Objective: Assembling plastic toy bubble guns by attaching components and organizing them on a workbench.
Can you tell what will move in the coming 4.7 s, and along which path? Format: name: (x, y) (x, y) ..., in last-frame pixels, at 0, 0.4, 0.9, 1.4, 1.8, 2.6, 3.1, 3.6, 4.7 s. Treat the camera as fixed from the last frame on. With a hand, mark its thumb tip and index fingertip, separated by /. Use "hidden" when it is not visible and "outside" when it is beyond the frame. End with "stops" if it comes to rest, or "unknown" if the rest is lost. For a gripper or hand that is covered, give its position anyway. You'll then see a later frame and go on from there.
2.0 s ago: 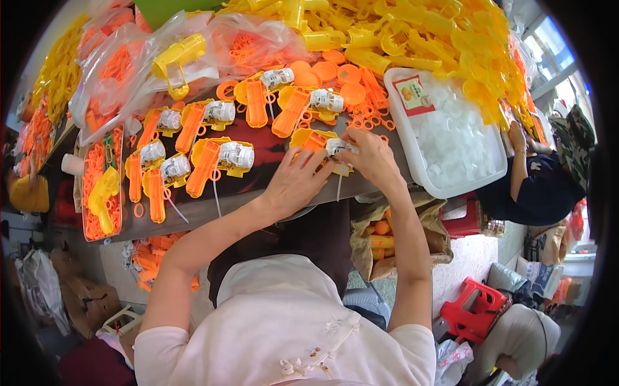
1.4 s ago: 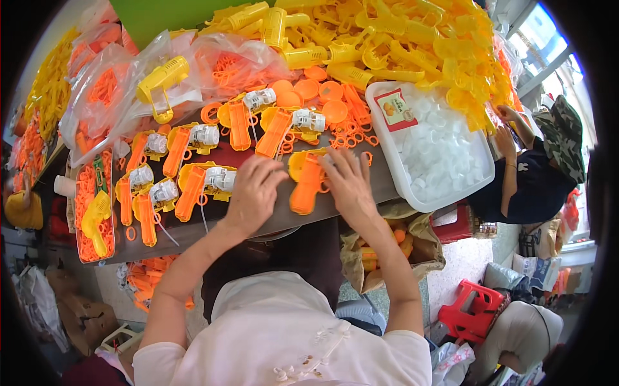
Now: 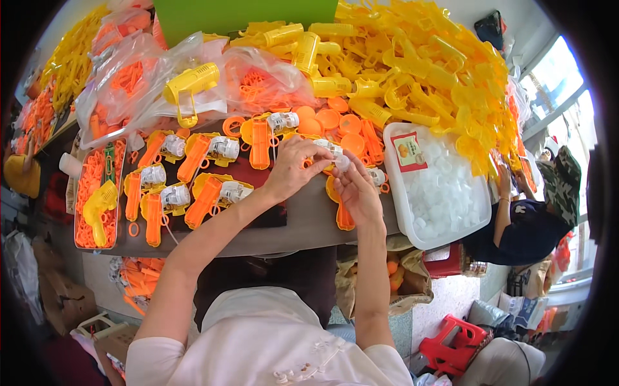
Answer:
yellow and orange bubble gun assembly: (314, 151) (314, 149) (314, 150) (308, 152) (312, 152) (307, 150) (308, 149) (307, 148) (295, 153)
small translucent white cap: (341, 163) (341, 164) (340, 166) (319, 177) (310, 155) hidden hidden hidden hidden
left hand: (328, 163)/(328, 157) (327, 161)/(325, 155) (329, 167)/(331, 158) (314, 185)/(321, 167) (309, 163)/(313, 149) (322, 159)/(327, 148) (314, 167)/(329, 161) (304, 164)/(315, 154) (261, 175)/(272, 166)
right hand: (353, 165)/(346, 153) (352, 165)/(344, 152) (348, 167)/(342, 153) (319, 180)/(322, 175) (326, 189)/(330, 187) (326, 149)/(326, 141) (325, 151)/(325, 142) (320, 151)/(325, 143) (306, 145)/(306, 133)

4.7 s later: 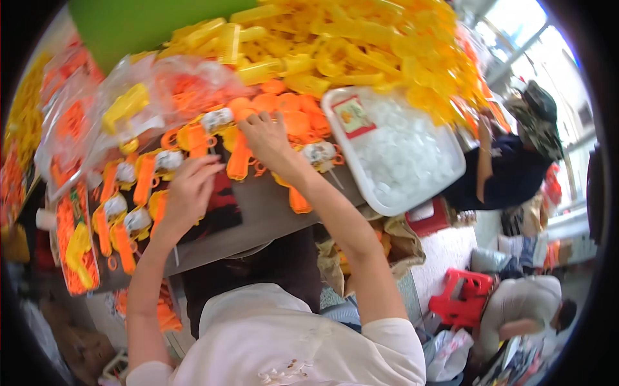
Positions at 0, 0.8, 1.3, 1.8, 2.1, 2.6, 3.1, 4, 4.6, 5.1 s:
yellow and orange bubble gun assembly: (246, 147) (262, 140) stops
yellow and orange bubble gun assembly: (166, 207) (197, 199) (190, 203) (178, 208) (179, 208) (181, 208) (182, 207) (187, 205) (190, 203) (191, 202)
small translucent white cap: hidden hidden (247, 214) (247, 211) (247, 215) (245, 219) (225, 229) (209, 226) (220, 205) hidden
left hand: (210, 178)/(218, 167) (197, 240)/(205, 221) (211, 238)/(212, 232) (229, 219)/(226, 212) (230, 222)/(225, 216) (230, 226)/(225, 221) (228, 240)/(221, 219) (208, 233)/(209, 215) (219, 215)/(219, 203) (222, 216)/(228, 206)
right hand: (254, 136)/(251, 124) (414, 141)/(415, 138) (256, 209)/(246, 195) (255, 195)/(239, 208) (255, 194)/(239, 219) (250, 197)/(244, 224) (227, 228)/(232, 225) (231, 200)/(239, 189) (220, 190)/(221, 173) (220, 194)/(220, 177)

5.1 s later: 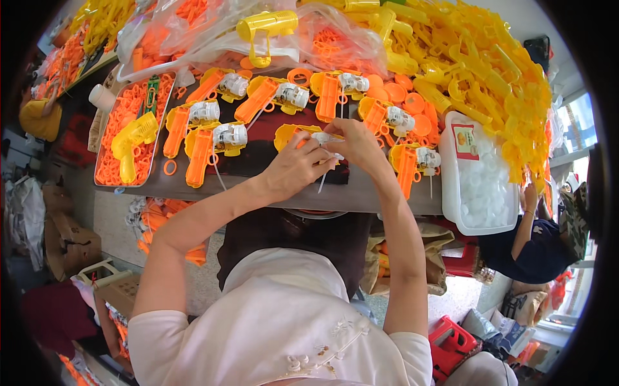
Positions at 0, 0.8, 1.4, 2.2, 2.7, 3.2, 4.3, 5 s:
yellow and orange bubble gun assembly: (307, 143) (307, 143) (311, 149) (309, 148) (314, 149) (330, 162) (306, 158) (337, 86)
yellow and orange bubble gun assembly: (335, 91) (335, 91) (335, 91) (335, 91) (335, 91) (335, 91) (337, 98) (289, 113)
left hand: (322, 170)/(334, 163) (319, 168)/(331, 161) (314, 165)/(315, 139) (314, 168)/(315, 159) (309, 185)/(319, 158) (329, 116)/(341, 73) (326, 88)/(326, 78) (271, 103)/(277, 93)
right hand: (326, 149)/(330, 133) (325, 145)/(327, 129) (324, 147)/(330, 131) (319, 196)/(325, 193) (337, 186)/(343, 184) (317, 185)/(329, 158) (291, 193)/(296, 165) (323, 110)/(328, 91)

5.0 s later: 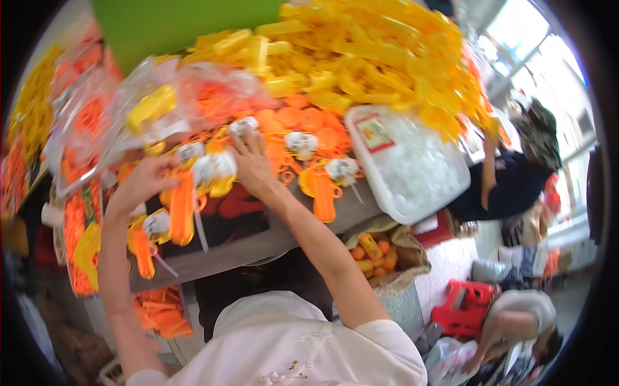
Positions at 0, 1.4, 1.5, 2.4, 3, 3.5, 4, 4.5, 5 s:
yellow and orange bubble gun assembly: (196, 185) (224, 202) (223, 202) (223, 204) (223, 204) (225, 200) stops
small translucent white cap: hidden (269, 221) (261, 219) (257, 225) (243, 217) (232, 210) (231, 221) (236, 210) (243, 208)
left hand: (177, 183)/(181, 170) (243, 236)/(243, 232) (249, 226)/(247, 220) (252, 230)/(249, 221) (255, 229)/(256, 214) (238, 215)/(237, 201) (232, 228)/(233, 210) (239, 216)/(236, 203) (243, 216)/(252, 204)
right hand: (231, 164)/(228, 145) (282, 215)/(271, 205) (275, 214)/(262, 205) (266, 221)/(259, 211) (257, 228)/(258, 220) (267, 235)/(268, 232) (240, 190)/(244, 174) (243, 190)/(244, 175) (242, 193)/(241, 179)

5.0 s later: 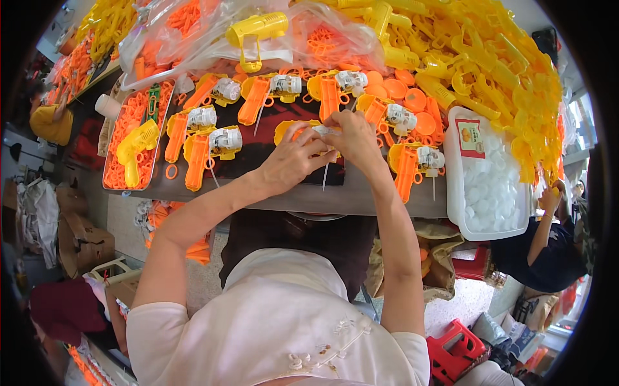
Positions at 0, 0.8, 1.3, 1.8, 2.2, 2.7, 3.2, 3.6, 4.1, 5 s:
yellow and orange bubble gun assembly: (307, 136) (315, 139) (328, 151) (352, 159) stops
small translucent white cap: (326, 154) (335, 156) (347, 167) (377, 173) stops
small translucent white cap: hidden hidden hidden hidden (431, 157) (286, 157) (265, 159) (261, 160) (259, 161) hidden
left hand: (320, 163)/(334, 155) (313, 162)/(321, 149) (302, 190)/(322, 168) (300, 181)/(313, 163) (186, 190)/(200, 170) (223, 190)/(231, 182) (243, 161)/(242, 153) (244, 165)/(241, 159) (243, 166)/(238, 160) (240, 176)/(235, 155)
right hand: (325, 141)/(329, 127) (327, 143)/(333, 128) (473, 203)/(476, 199) (482, 169)/(485, 165) (436, 165)/(432, 161) (296, 153)/(284, 147) (273, 149)/(263, 151) (268, 149)/(258, 156) (265, 152)/(257, 156) (240, 169)/(242, 163)

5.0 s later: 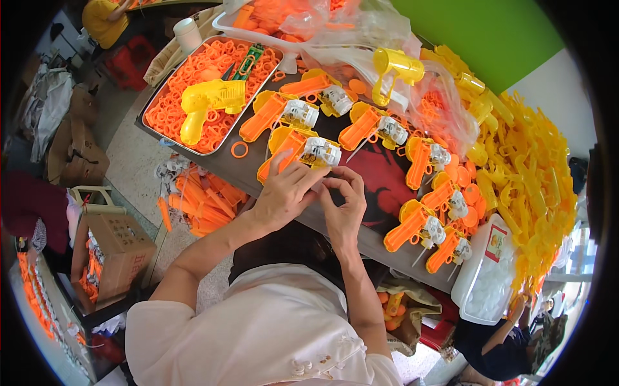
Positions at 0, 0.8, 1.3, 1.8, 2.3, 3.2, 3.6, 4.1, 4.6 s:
yellow and orange bubble gun assembly: (299, 152) (297, 148) (298, 150) (297, 150) (298, 149) (379, 141) (364, 181) (364, 170) (364, 170)
small translucent white cap: hidden (304, 168) (310, 168) (315, 167) (321, 167) (382, 164) hidden hidden hidden
left hand: (315, 193)/(325, 173) (295, 176)/(304, 158) (314, 177)/(325, 167) (312, 178)/(324, 172) (302, 173)/(312, 160) (337, 177)/(358, 164) (338, 137)/(353, 127) (321, 211)/(338, 215) (326, 209)/(333, 208)
right hand: (321, 187)/(326, 183) (316, 155)/(323, 139) (316, 154)/(319, 141) (315, 154)/(318, 141) (313, 154)/(319, 140) (394, 160)/(402, 121) (369, 191)/(385, 163) (479, 272)/(483, 268) (500, 271)/(501, 270)

